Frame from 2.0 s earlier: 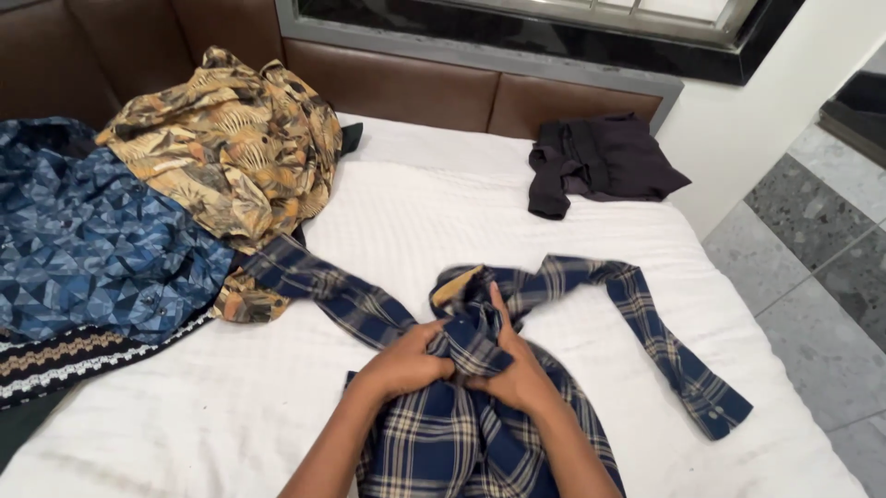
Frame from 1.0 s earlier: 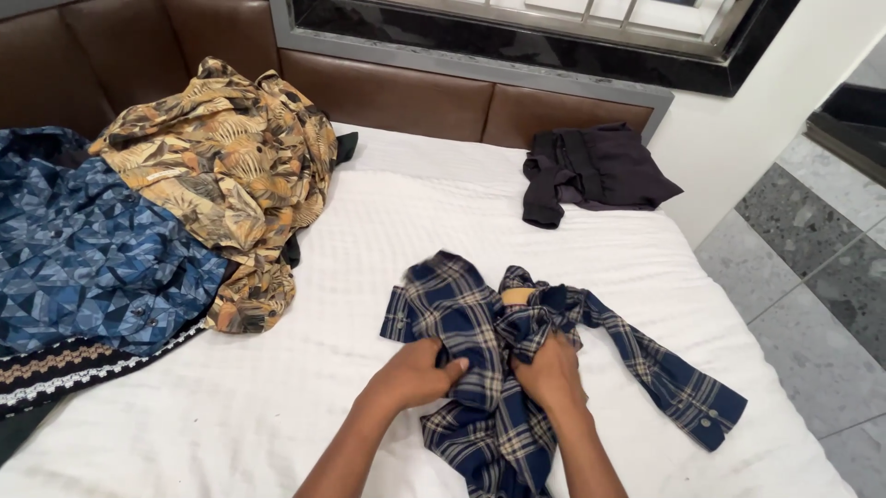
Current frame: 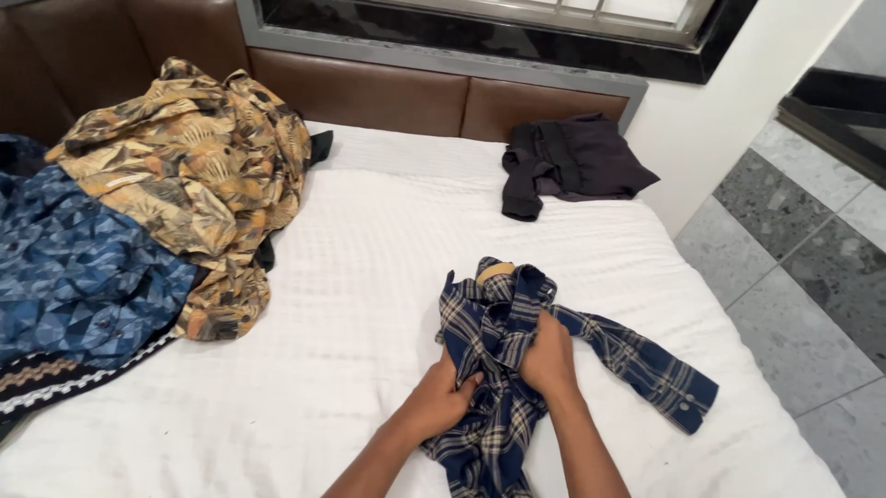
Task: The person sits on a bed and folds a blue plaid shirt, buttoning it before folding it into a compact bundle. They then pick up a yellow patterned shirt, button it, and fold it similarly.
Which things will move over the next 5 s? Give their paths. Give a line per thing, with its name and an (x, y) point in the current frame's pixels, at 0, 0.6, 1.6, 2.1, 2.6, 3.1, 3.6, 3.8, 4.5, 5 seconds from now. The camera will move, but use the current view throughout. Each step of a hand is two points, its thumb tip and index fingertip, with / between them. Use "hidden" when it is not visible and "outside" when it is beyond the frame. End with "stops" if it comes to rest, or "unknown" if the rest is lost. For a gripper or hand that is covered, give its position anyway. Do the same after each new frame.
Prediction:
blue plaid shirt: (498, 360) (726, 302) (663, 337) (701, 364) (683, 347) stops
yellow leaf-patterned shirt: (194, 169) (194, 169) (194, 169) (194, 169) (194, 169) (194, 169) (194, 169) (212, 167) (211, 192) (319, 299)
left hand: (479, 376)/(477, 335) (700, 323)/(707, 298) (674, 381)/(663, 341) (577, 341)/(566, 319) (373, 328)/(364, 299) (230, 312)/(222, 285) (174, 288)/(120, 236) (175, 288)/(123, 241) (201, 243)/(243, 253) (233, 285)/(243, 284)
right hand: (518, 331)/(521, 318) (766, 289)/(817, 275) (663, 324)/(684, 301) (649, 325)/(685, 306) (440, 335)/(456, 305) (299, 325)/(307, 299) (198, 265)/(202, 222) (208, 252)/(208, 242) (250, 306)/(250, 308) (424, 450)/(424, 452)

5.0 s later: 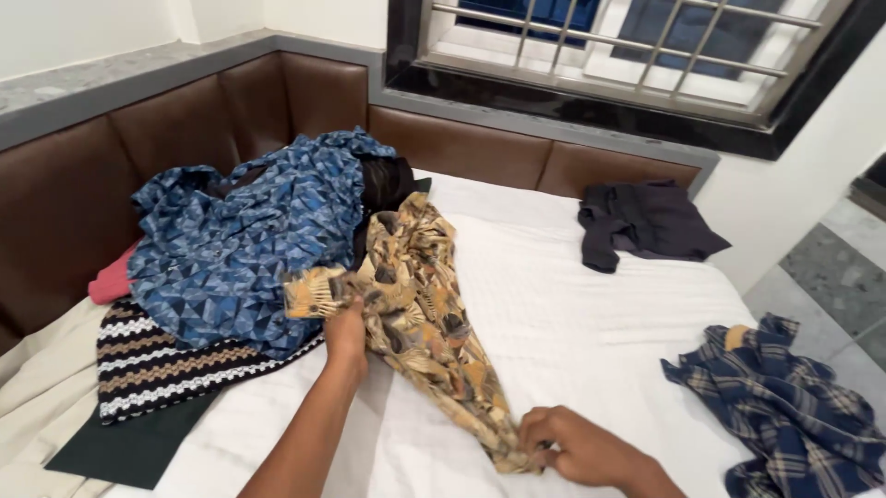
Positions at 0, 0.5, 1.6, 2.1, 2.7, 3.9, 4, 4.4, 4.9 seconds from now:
yellow leaf-patterned shirt: (422, 318) (512, 371) (519, 374) (505, 373) (500, 364) (487, 381) (487, 387) (492, 404) (493, 405)
left hand: (360, 296)/(363, 297) (536, 427)/(531, 418) (418, 337)/(421, 341) (403, 330)/(409, 306) (412, 344)/(376, 344) (404, 353)/(392, 348) (404, 387)/(397, 388) (413, 343)/(386, 364) (472, 352)/(468, 348)
right hand: (535, 465)/(535, 467) (663, 393)/(655, 393) (681, 376)/(685, 376) (550, 397)/(547, 359) (554, 389)/(555, 379) (594, 384)/(590, 394) (623, 412)/(616, 415) (599, 402)/(593, 403) (519, 409)/(504, 389)

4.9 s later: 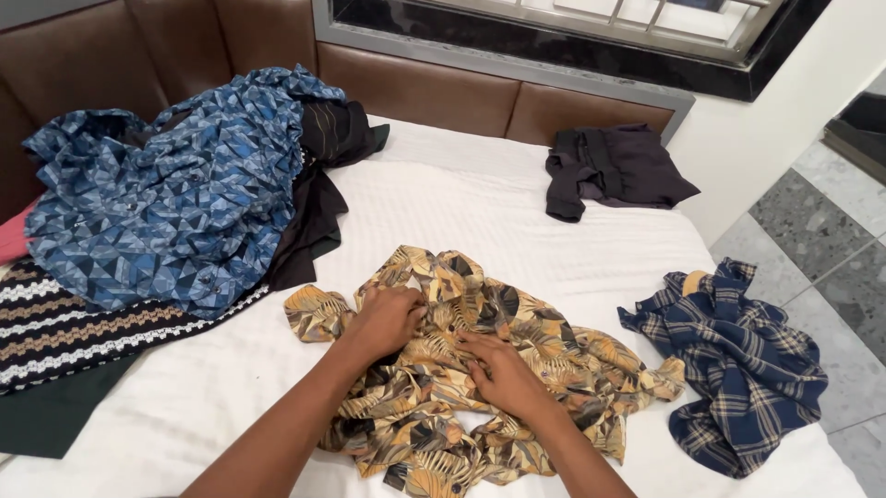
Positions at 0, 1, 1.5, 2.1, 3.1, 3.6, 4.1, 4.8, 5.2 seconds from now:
yellow leaf-patterned shirt: (454, 362) (463, 372) (460, 373) (468, 374) stops
left hand: (422, 310)/(419, 306) (445, 346)/(435, 336) (444, 333)/(442, 333) (449, 350)/(454, 340) (461, 342)/(451, 337) (459, 338)/(459, 342) (454, 334)/(451, 342) (486, 369)/(471, 363) (474, 332)/(463, 343)
right hand: (472, 366)/(457, 346) (455, 343)/(460, 351) (461, 335)/(457, 346) (481, 315)/(476, 325) (469, 333)/(470, 338) (472, 337)/(475, 344) (475, 329)/(477, 337) (491, 312)/(486, 313) (478, 331)/(475, 323)

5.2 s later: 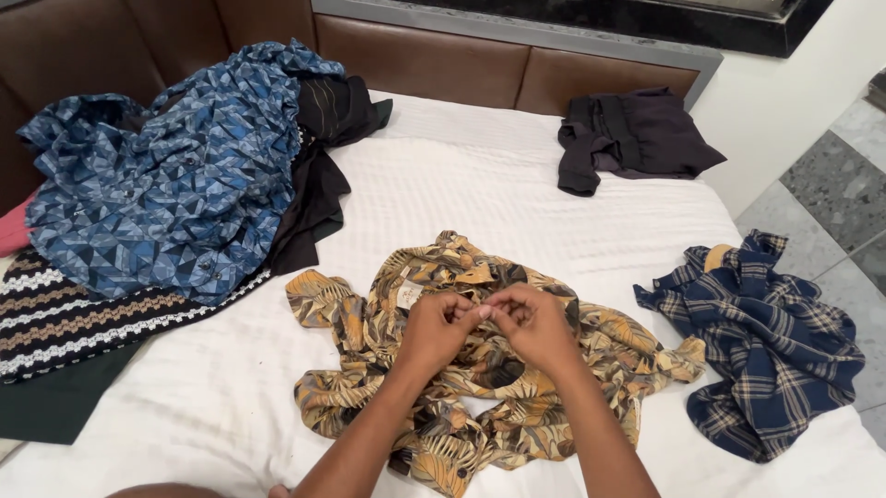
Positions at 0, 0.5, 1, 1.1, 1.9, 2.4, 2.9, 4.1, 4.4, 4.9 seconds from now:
yellow leaf-patterned shirt: (478, 360) (476, 358) (467, 354) (455, 356) (439, 351) (552, 303) (472, 333) (482, 314) (474, 319) (514, 227)
left hand: (486, 312)/(475, 323) (476, 318)/(472, 323) (391, 334)/(367, 336) (387, 327)/(370, 326) (415, 236)/(419, 251) (400, 281)/(412, 287) (338, 233)/(329, 222) (326, 328)/(322, 314) (153, 235)/(216, 219) (347, 71)/(330, 47)
right hand: (490, 311)/(487, 303) (488, 319)/(485, 314) (545, 329)/(557, 296) (540, 366)/(534, 339) (465, 301)/(460, 302) (716, 109)/(702, 103) (655, 295)/(652, 287) (626, 333)/(631, 325) outside/(874, 269) (670, 50)/(709, 32)

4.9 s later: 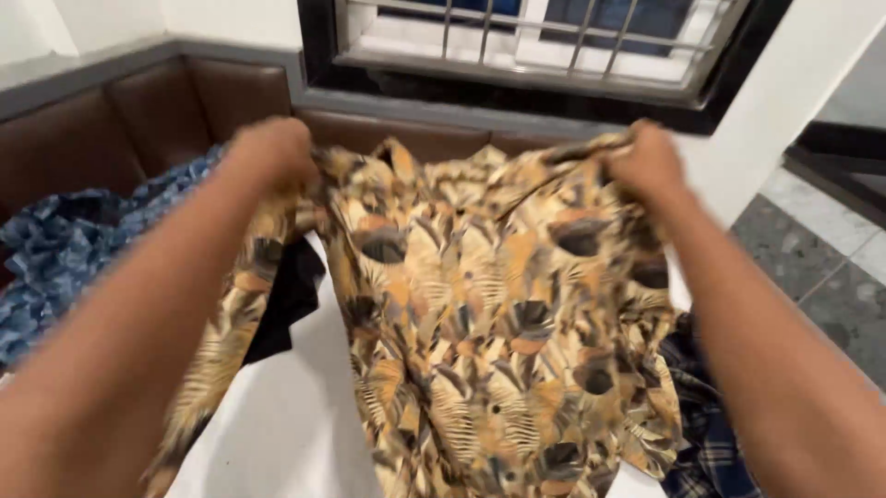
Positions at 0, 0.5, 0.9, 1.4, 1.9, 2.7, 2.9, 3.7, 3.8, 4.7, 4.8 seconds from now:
yellow leaf-patterned shirt: (478, 318) (442, 376) (428, 386) (416, 368) (419, 375) (414, 384) (412, 396) (405, 386) (405, 386) (399, 343) (400, 346)
left hand: (309, 186)/(294, 165) (382, 430)/(344, 490) (316, 413)/(317, 428) (290, 417)/(288, 435) (284, 418)/(292, 442) (291, 484)/outside outside outside (436, 474)/(425, 496) (384, 291)/(390, 281) (388, 291)/(395, 282)
right hand: (598, 160)/(628, 145) (539, 384)/(560, 393) (554, 442)/(550, 445) (558, 414)/(551, 428) (552, 447)/(564, 464) (559, 493)/outside outside (435, 412)/(449, 424) (432, 380)/(441, 389) (401, 297)/(410, 299) (405, 296)/(412, 298)

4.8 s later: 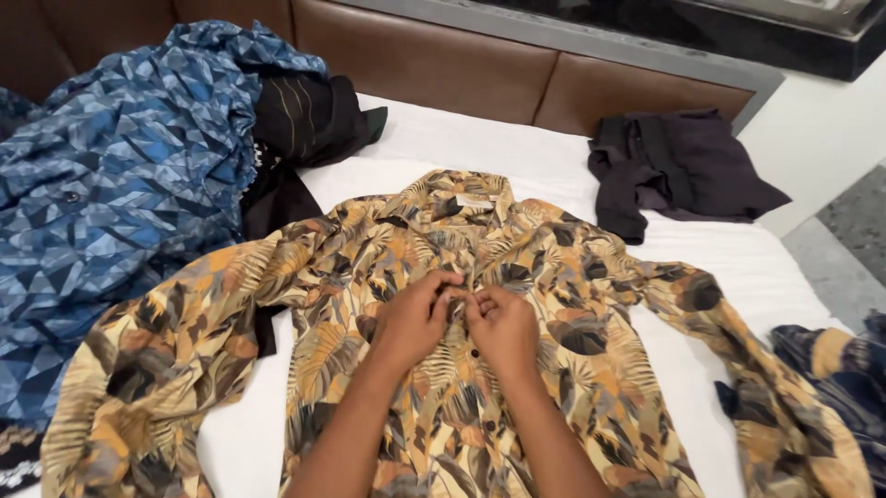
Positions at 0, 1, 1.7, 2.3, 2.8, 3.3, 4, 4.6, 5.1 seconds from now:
yellow leaf-patterned shirt: (457, 367) (469, 381) (489, 388) (482, 414) (478, 419) (484, 423) (497, 416) (494, 408) (498, 424)
left hand: (448, 297)/(457, 282) (467, 312)/(462, 305) (500, 377)/(489, 362) (498, 380)/(484, 353) (492, 378)/(486, 370) (490, 381)/(488, 347) (503, 436)/(504, 396) (506, 435)/(500, 421) (500, 446)/(500, 422)
right hand: (468, 300)/(475, 302) (495, 297)/(491, 298) (510, 294)/(511, 304) (504, 359)/(502, 367) (503, 365)/(502, 371) (510, 359)/(510, 362) (519, 400)/(513, 400) (511, 402)/(507, 406) (517, 414)/(519, 413)

